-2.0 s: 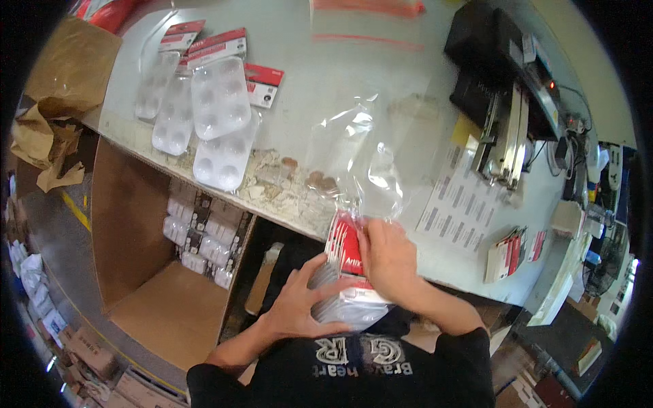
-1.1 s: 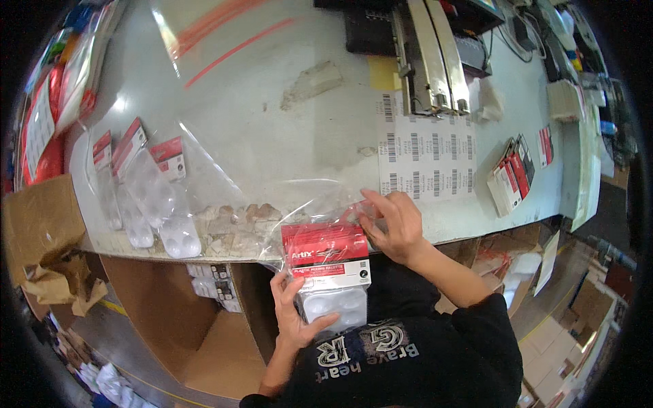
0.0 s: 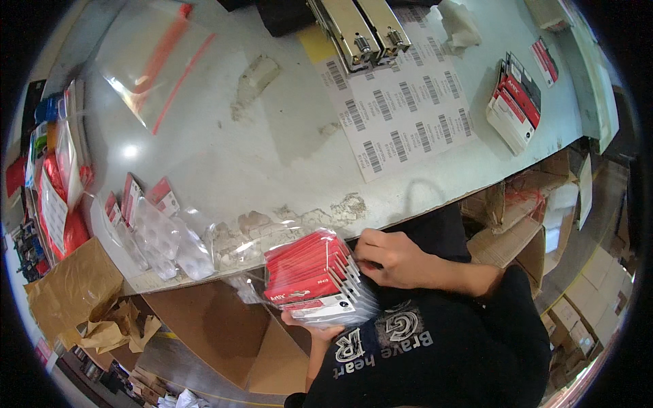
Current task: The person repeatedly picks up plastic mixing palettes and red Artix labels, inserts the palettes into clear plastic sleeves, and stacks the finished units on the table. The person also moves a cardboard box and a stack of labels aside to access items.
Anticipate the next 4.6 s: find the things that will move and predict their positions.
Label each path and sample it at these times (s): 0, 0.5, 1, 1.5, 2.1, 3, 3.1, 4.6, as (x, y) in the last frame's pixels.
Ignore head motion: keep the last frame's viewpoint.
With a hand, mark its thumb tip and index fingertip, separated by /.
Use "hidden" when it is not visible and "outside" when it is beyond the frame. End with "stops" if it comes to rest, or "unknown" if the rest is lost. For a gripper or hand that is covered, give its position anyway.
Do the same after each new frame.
stack of white palettes with red header cards: (318, 284) (322, 274) (320, 284) (350, 290) (355, 257) (296, 236) (296, 235) (363, 229)
large clear plastic bag: (281, 255) (291, 169) (290, 184) (378, 180) (445, 139) (302, 115) (298, 117) (390, 141)
left hand: (341, 323)/(287, 284) (344, 291)/(287, 258) (345, 278)/(290, 248) (392, 325)/(312, 283) (350, 286)/(279, 219) (295, 273)/(261, 235) (301, 276)/(262, 236) (379, 296)/(294, 229)
right hand: (364, 264)/(364, 258) (383, 284)/(388, 267) (351, 265)/(343, 239) (404, 273)/(383, 234) (427, 256)/(397, 165) (454, 29)/(455, 13) (449, 30)/(449, 17) (467, 228)/(398, 137)

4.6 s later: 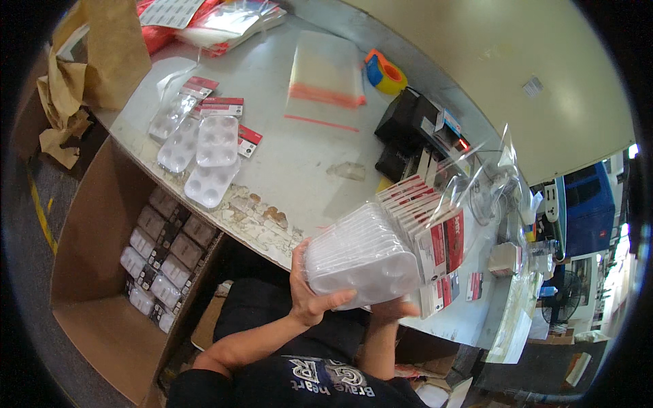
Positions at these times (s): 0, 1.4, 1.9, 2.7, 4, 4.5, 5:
stack of white palettes with red header cards: (377, 253) (314, 237) (341, 218) (341, 218) (335, 216) (333, 216) (329, 340)
large clear plastic bag: (413, 230) (308, 241) (331, 236) (333, 237) (326, 241) (320, 245) (325, 338)
left hand: (353, 295)/(319, 239) (309, 272)/(266, 233) (324, 309)/(318, 290) (294, 297)/(285, 297) (271, 291)/(280, 289) (267, 287)/(277, 284) (252, 327)/(257, 332)
right hand: (395, 307)/(379, 255) (329, 224)/(370, 186) (357, 294)/(376, 276) (300, 308)/(310, 298) (361, 306)/(355, 302) (344, 308)/(340, 301) (393, 331)/(385, 331)

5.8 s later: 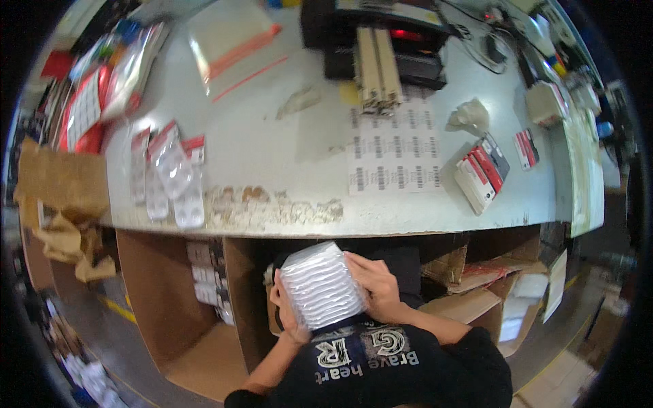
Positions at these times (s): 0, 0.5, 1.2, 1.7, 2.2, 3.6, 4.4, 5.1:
stack of white palettes with red header cards: (321, 286) (276, 160) (253, 163) (253, 163) (253, 163) (253, 163) (262, 155) (167, 263)
large clear plastic bag: (321, 286) (281, 161) (260, 163) (260, 163) (260, 163) (260, 163) (265, 155) (169, 264)
sheet of barcode stickers: (393, 148) (393, 148) (372, 240) (381, 239) (380, 239) (375, 168) (394, 154) (394, 154)
single barcode sticker: hidden hidden (397, 192) (397, 192) (403, 199) (300, 137) (284, 150) hidden
left hand: (306, 313)/(294, 271) (292, 126)/(273, 128) (379, 201)/(365, 181) (389, 193)/(382, 190) (388, 188)/(382, 191) (372, 223)/(373, 200) (296, 211)/(280, 185) (186, 300)/(167, 290)
right hand: (355, 277)/(343, 260) (348, 186)/(351, 165) (396, 205)/(404, 176) (402, 206)/(402, 180) (416, 204)/(405, 187) (299, 111)/(304, 107) (275, 107)/(281, 99) (246, 292)/(224, 280)

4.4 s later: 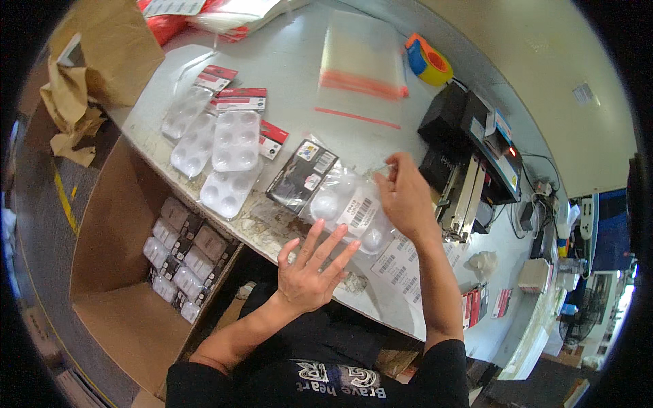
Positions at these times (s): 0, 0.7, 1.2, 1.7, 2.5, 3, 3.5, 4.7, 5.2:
stack of white palettes with red header cards: (335, 199) (159, 219) (153, 286) (163, 281) hidden hidden hidden hidden hidden
large clear plastic bag: (339, 202) (160, 223) (153, 286) (163, 281) hidden hidden hidden hidden hidden
left hand: (341, 273)/(344, 244) (167, 279)/(139, 244) (156, 285)/(158, 280) (161, 277)/(166, 272) (193, 191)/(189, 160) (245, 151)/(257, 129) (413, 320)/(436, 305) (397, 402)/outside (396, 401)/outside
right hand: (382, 175)/(389, 170) (244, 313)/(228, 290) (308, 262)/(305, 226) (320, 273)/(323, 233) (158, 395)/(147, 367) (459, 397)/(452, 390) (393, 406)/(399, 405) (286, 357)/(288, 371) (284, 354)/(286, 363)

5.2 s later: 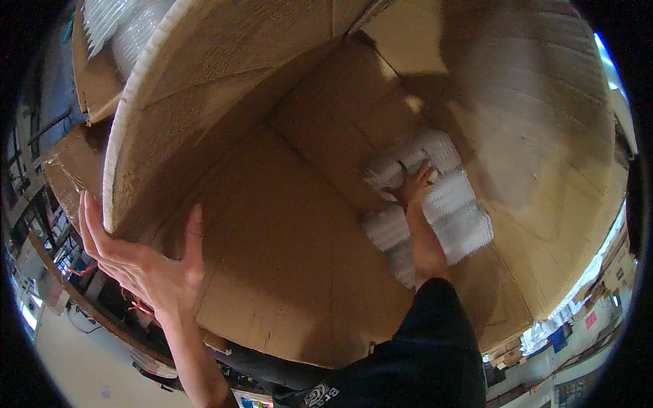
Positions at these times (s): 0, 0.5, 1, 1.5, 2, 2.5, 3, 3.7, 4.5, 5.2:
stack of sleeved white palettes: (393, 171) (390, 174) (328, 407) outside (258, 398) (250, 401) (216, 403) (226, 407) outside outside
stack of sleeved white palettes: (420, 155) (415, 159) (356, 348) (226, 394) (226, 387) (192, 400) (131, 354) stops
left hand: (190, 206)/(85, 195) (195, 204)/(91, 188) outside outside/(245, 387) (270, 403)/(250, 378) (264, 402)/(256, 380) (224, 395)/(224, 381) (230, 396)/(233, 381) (236, 399)/(234, 391) (232, 397)/(236, 397)
right hand: (388, 189)/(403, 163) (385, 193)/(404, 164) (343, 407)/(322, 372) outside/(232, 401) (235, 401)/(232, 396) outside/(173, 398) (124, 352)/(116, 338) (158, 350)/(130, 339) (133, 336)/(115, 324) (168, 355)/(128, 346)

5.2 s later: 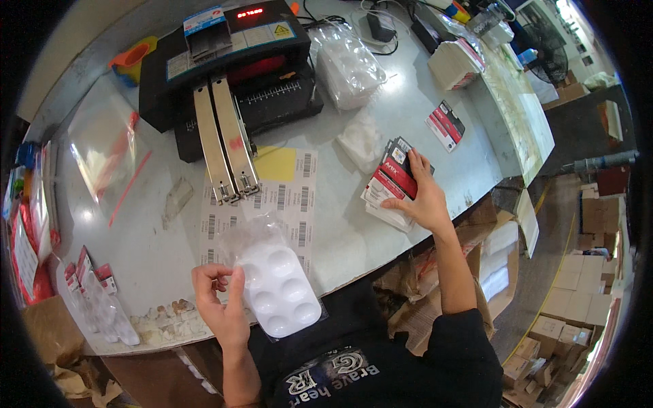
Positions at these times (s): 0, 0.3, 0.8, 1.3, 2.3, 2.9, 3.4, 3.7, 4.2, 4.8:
red Artix header card: (394, 184) (413, 166) (297, 251) (285, 266) (235, 223) (179, 216) (138, 248) stops
white palette in clear sleeve: (279, 288) (285, 305) (293, 314) (289, 315) (263, 287) (211, 281) (163, 289) stops
red Artix header card: hidden hidden hidden hidden (382, 186) (392, 184) (397, 183) (398, 182) (278, 243) (270, 251)
white palette in clear sleeve: hidden (239, 264) (239, 264) (239, 264) (239, 264) (239, 264) (269, 291) (256, 292) (235, 298) (230, 294)
left hand: (239, 273)/(229, 276) (245, 290)/(240, 286) (266, 284)/(275, 277) (269, 289)/(273, 283) (220, 252)/(228, 268) (168, 244)/(178, 245) (286, 284)/(251, 272) (265, 272)/(251, 270) (273, 279)/(277, 274) (275, 276)/(277, 270)
right hand: (382, 205)/(414, 151) (399, 182)/(419, 155) (288, 259)/(294, 243) (280, 262)/(292, 249) (290, 227)/(292, 236) (351, 178)/(347, 170) (400, 199)/(415, 151) (396, 198)/(408, 163) (291, 265)/(301, 236) (282, 242)/(290, 232)

